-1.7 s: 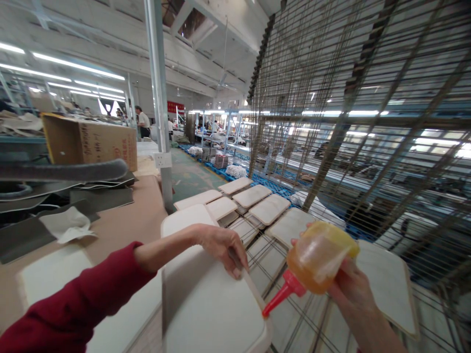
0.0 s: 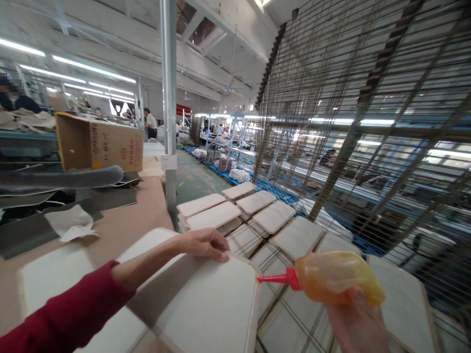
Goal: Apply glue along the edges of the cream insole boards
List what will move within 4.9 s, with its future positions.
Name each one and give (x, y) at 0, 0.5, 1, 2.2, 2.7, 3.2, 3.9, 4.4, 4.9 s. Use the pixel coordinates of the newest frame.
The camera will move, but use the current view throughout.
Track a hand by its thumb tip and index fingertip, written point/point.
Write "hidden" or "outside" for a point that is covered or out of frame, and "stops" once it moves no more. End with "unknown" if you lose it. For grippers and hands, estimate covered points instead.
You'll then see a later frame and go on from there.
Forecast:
cream insole board: (204, 306) (202, 303) (198, 301) (188, 289) (186, 290) (191, 300) (191, 302) (185, 305) (185, 310)
yellow glue bottle with red nozzle: (333, 278) (329, 282) (327, 290) hidden hidden (332, 300) (318, 283) (310, 290) (306, 297)
left hand: (231, 263)/(223, 264) (231, 261)/(224, 263) (228, 259)/(223, 263) (217, 248)/(213, 254) (213, 240)/(211, 246) (212, 243)/(206, 248) (206, 242)/(203, 249) stops
right hand: (352, 282)/(350, 262) (347, 287)/(346, 264) (343, 293)/(336, 267) unknown

